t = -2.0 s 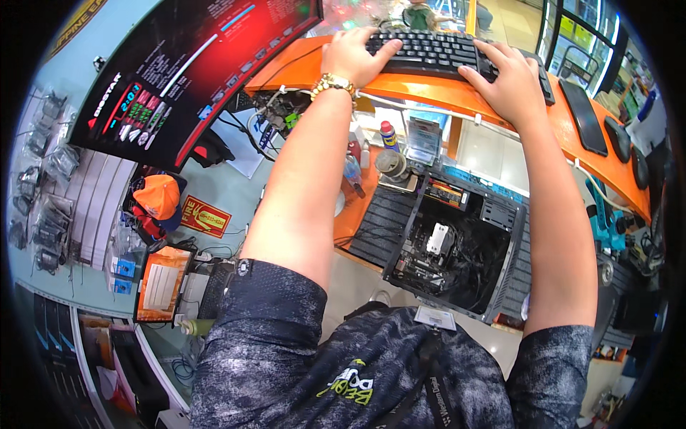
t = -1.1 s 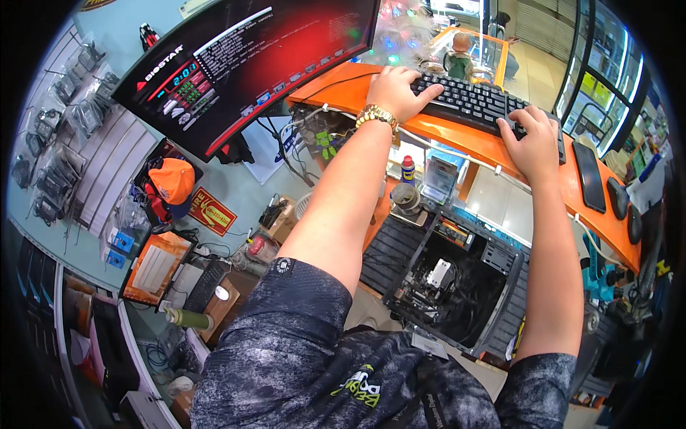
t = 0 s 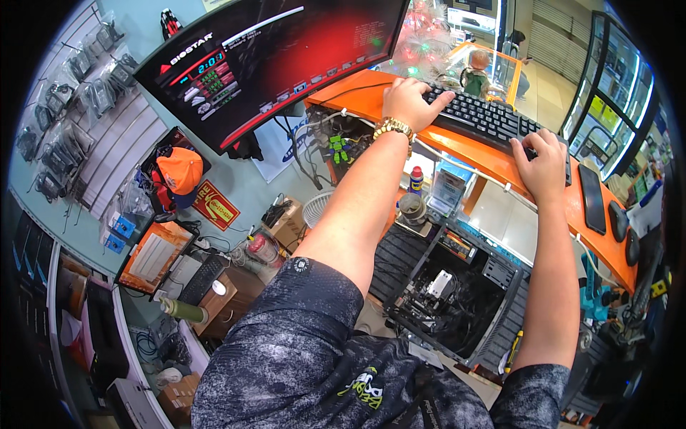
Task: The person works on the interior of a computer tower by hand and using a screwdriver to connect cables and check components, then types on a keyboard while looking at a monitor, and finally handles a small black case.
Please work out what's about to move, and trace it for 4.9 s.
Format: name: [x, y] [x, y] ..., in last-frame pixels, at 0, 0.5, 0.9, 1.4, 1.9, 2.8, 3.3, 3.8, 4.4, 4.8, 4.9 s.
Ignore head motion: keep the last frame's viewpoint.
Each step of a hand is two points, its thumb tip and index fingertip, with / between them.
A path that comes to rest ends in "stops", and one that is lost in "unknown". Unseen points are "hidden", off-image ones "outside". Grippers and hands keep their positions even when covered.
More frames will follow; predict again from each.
left hand: [452, 98]/[427, 94] [452, 97]/[427, 94] [451, 97]/[427, 94] [452, 97]/[427, 94] [451, 97]/[427, 94] [451, 97]/[428, 94] [450, 95]/[428, 94] [442, 86]/[422, 88] stops
right hand: [516, 141]/[527, 148] [515, 141]/[527, 148] [515, 141]/[527, 148] [516, 141]/[527, 148] [516, 140]/[526, 147] [511, 143]/[516, 125] [518, 140]/[526, 140] stops

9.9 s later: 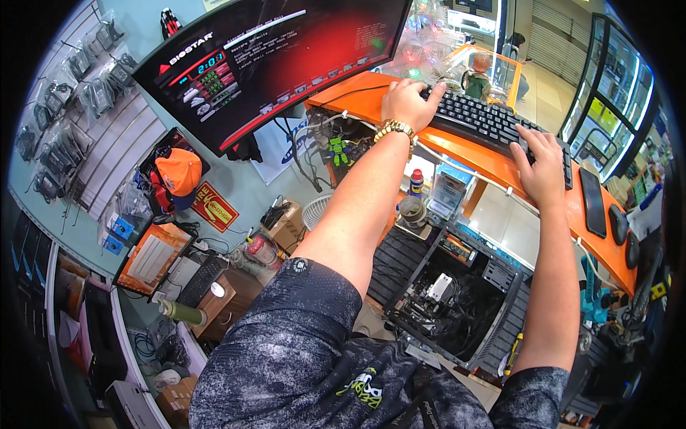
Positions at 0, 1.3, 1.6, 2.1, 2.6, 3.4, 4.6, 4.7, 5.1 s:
left hand: [444, 89]/[425, 92] [442, 100]/[432, 89] [449, 102]/[436, 90] [439, 95]/[432, 85] [438, 94]/[430, 84] [438, 94]/[430, 84] [435, 92]/[426, 82] [432, 91]/[424, 80] [427, 90]/[419, 78]
right hand: [515, 145]/[520, 127] [506, 148]/[522, 125] [505, 146]/[522, 123] [506, 143]/[521, 124] [506, 144]/[521, 125] [507, 143]/[522, 122] [496, 139]/[515, 123] [493, 141]/[513, 125] [489, 140]/[507, 123]

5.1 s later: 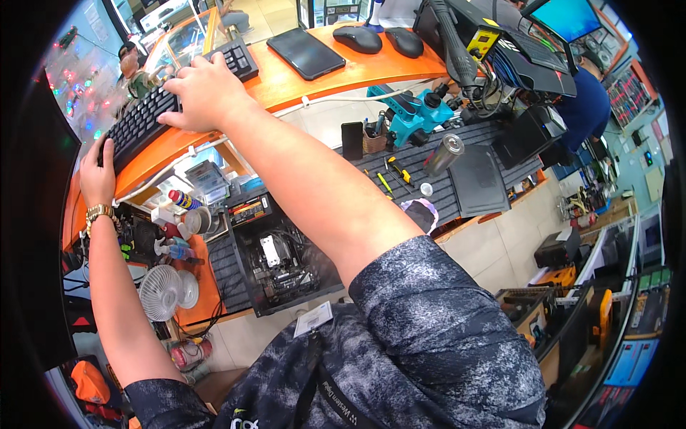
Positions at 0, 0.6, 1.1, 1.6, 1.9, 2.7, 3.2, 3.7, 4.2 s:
left hand: [108, 141]/[102, 135] [108, 141]/[102, 135] [111, 140]/[103, 135] [124, 135]/[110, 135] stops
right hand: [163, 124]/[171, 90] [163, 124]/[171, 91] [164, 122]/[174, 88] [174, 113]/[180, 81] [174, 111]/[179, 81] [173, 112]/[180, 81] [174, 111]/[181, 80] [179, 103]/[198, 91] [177, 103]/[196, 92]

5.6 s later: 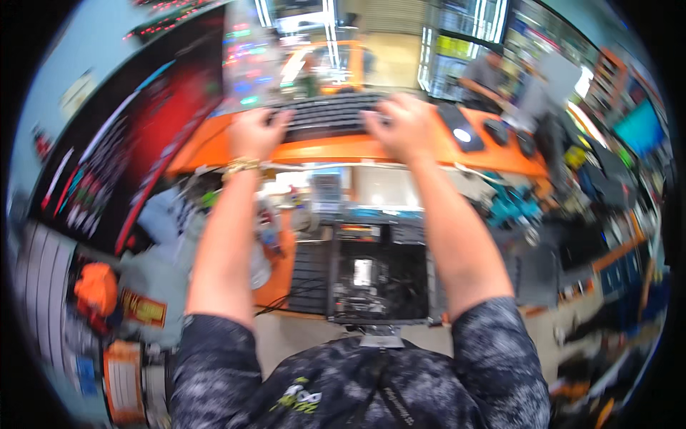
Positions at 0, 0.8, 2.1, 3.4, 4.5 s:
left hand: [288, 115]/[270, 115] [276, 116]/[268, 111] [591, 339]/[594, 337] [586, 302]/[583, 302] [611, 294]/[608, 293]
right hand: [364, 115]/[380, 113] [454, 346]/[461, 336] unknown

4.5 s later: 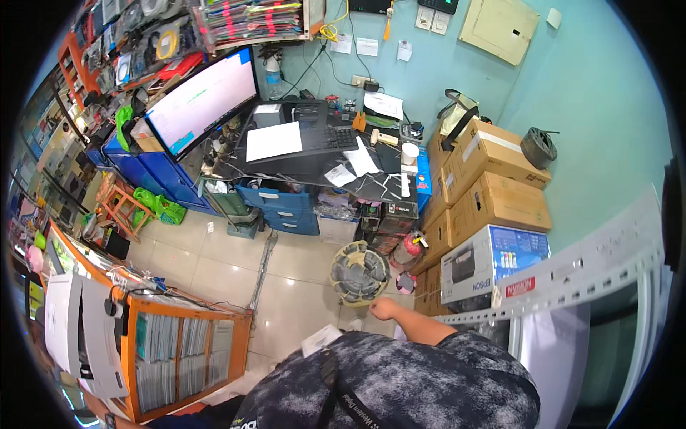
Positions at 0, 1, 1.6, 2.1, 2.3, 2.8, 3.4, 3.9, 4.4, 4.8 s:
small black zippered case: hidden hidden [388, 123] [386, 121] [397, 133] [403, 188] [421, 210] [412, 262] [428, 263] [419, 331]
left hand: [263, 376]/[260, 378] [375, 131]/[382, 114] [370, 111]/[377, 105] [365, 106]/[372, 100] [366, 113]/[377, 105] [367, 121]/[374, 114] [373, 130]/[370, 119] [376, 135]/[373, 121] [402, 186]/[428, 178] [392, 331]/[440, 325]
right hand: [367, 311]/[369, 310] [396, 202]/[394, 204] [391, 126]/[392, 135] [397, 125]/[395, 129] [410, 139]/[408, 142] [422, 196]/[419, 196] [435, 226]/[436, 223] [419, 280]/[423, 279] [426, 283]/[423, 286] [413, 353]/[417, 357]

